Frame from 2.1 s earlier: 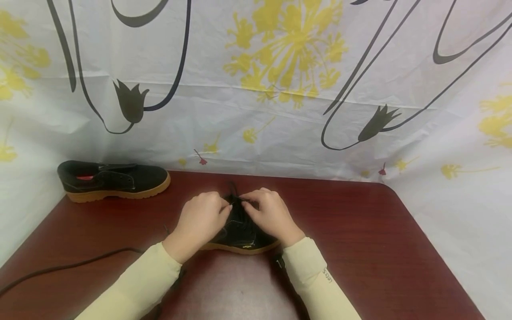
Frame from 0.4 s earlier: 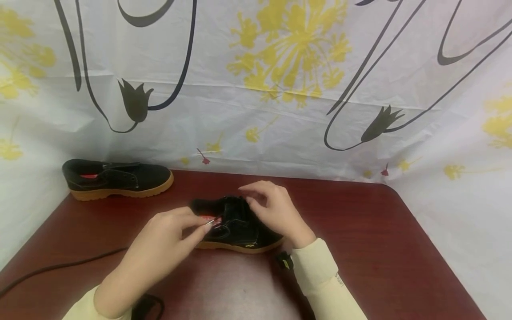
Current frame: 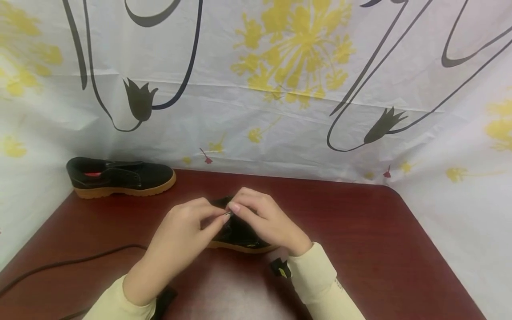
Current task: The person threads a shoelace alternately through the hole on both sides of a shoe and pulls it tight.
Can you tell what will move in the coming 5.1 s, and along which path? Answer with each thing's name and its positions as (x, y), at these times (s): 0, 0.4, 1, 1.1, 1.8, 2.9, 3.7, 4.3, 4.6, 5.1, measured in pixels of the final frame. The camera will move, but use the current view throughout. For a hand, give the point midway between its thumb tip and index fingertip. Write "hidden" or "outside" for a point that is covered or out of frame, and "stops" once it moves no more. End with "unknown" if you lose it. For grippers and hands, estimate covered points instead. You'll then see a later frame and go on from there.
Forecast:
black shoelace: (228, 214) (230, 214) (235, 215) (237, 216) (235, 218) (237, 219) (238, 225) (230, 238) (226, 240) (232, 232)
left hand: (231, 218) (233, 227) (235, 229) (235, 229) (238, 229) (239, 227) (240, 240) (224, 260) (221, 282) (212, 254)
right hand: (233, 210) (236, 211) (241, 210) (241, 212) (239, 216) (239, 220) (255, 228) stops

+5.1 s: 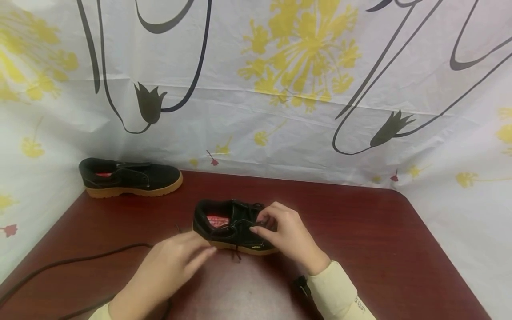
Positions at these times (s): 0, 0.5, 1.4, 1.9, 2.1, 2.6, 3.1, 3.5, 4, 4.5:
black shoelace: (237, 233) (215, 231) (195, 229) (192, 219) (191, 217) (195, 212) (209, 203) (224, 201) (229, 203) (228, 202)
left hand: (218, 254) (196, 255) (172, 231) (161, 211) (160, 202) (194, 185) (224, 186) (239, 191) (243, 193) (241, 195)
right hand: (259, 227) (259, 226) (259, 227) (259, 227) (259, 227) (264, 211) (257, 205) (245, 205) stops

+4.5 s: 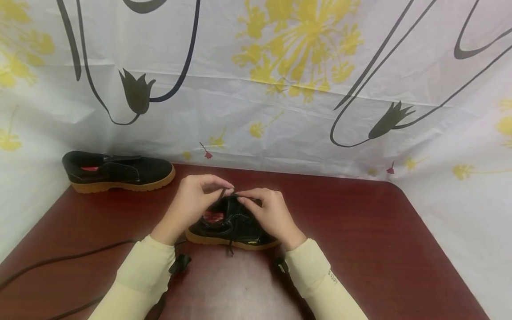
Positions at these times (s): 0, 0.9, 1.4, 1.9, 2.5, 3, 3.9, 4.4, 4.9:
black shoelace: (223, 197) (238, 198) (239, 198) (237, 197) (237, 193) (239, 182) (248, 165) (255, 190) (253, 203)
left hand: (236, 190) (240, 204) (241, 201) (240, 199) (231, 196) (230, 197) (231, 197) (232, 200) (224, 202)
right hand: (242, 197) (243, 193) (244, 192) (239, 192) (242, 183) (246, 159) (260, 119) (261, 165) (272, 197)

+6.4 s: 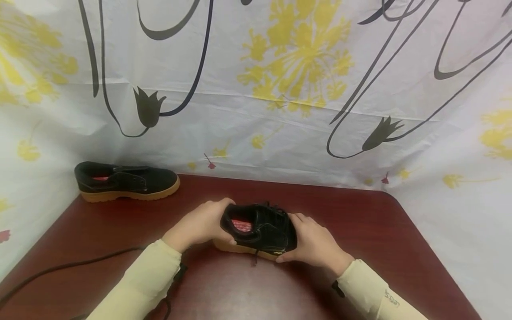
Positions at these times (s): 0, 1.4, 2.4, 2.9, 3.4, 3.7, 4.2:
black shoe with tan sole: (256, 231) (362, 242) (369, 244) (373, 246) stops
black shoe with tan sole: (127, 182) (127, 182) (127, 182) (127, 182) (131, 183) (132, 183) (147, 190)
left hand: (241, 225) (341, 227) (295, 216) (202, 187) (136, 177) (137, 181) (148, 193)
right hand: (286, 237) (389, 247) (401, 243) (367, 241) (281, 244) (247, 241) (244, 238)

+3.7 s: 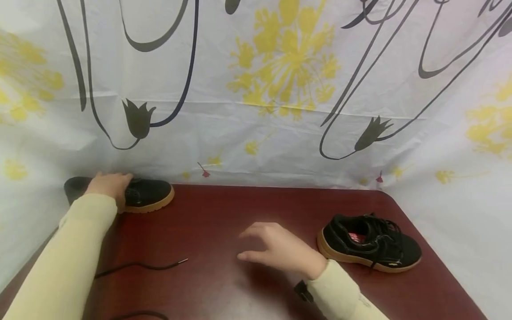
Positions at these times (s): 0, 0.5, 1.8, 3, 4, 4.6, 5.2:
black shoe with tan sole: (125, 195) (140, 201) (226, 255) (226, 255) (229, 250) stops
black shoelace: (104, 274) (104, 274) (104, 274) (25, 307) (53, 307) (59, 304) (55, 305)
left hand: (130, 192) (141, 204) (231, 225) (205, 286) (255, 280) (255, 276) (255, 268)
right hand: (244, 247) (241, 245) (255, 254) (256, 252) (257, 266) (258, 267) (255, 262)

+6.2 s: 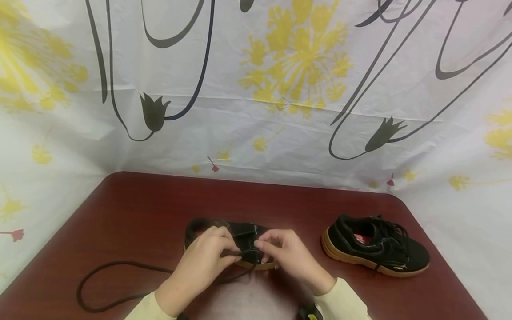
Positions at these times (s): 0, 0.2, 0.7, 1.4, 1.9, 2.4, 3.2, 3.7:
black shoelace: (102, 268) (113, 265) (266, 219) (249, 263) (234, 272) stops
left hand: (244, 259) (243, 261) (243, 257) (253, 229) (256, 215) (255, 213) (259, 219) (257, 212)
right hand: (259, 245) (263, 224) (288, 135) (288, 153) (265, 218) (258, 223) stops

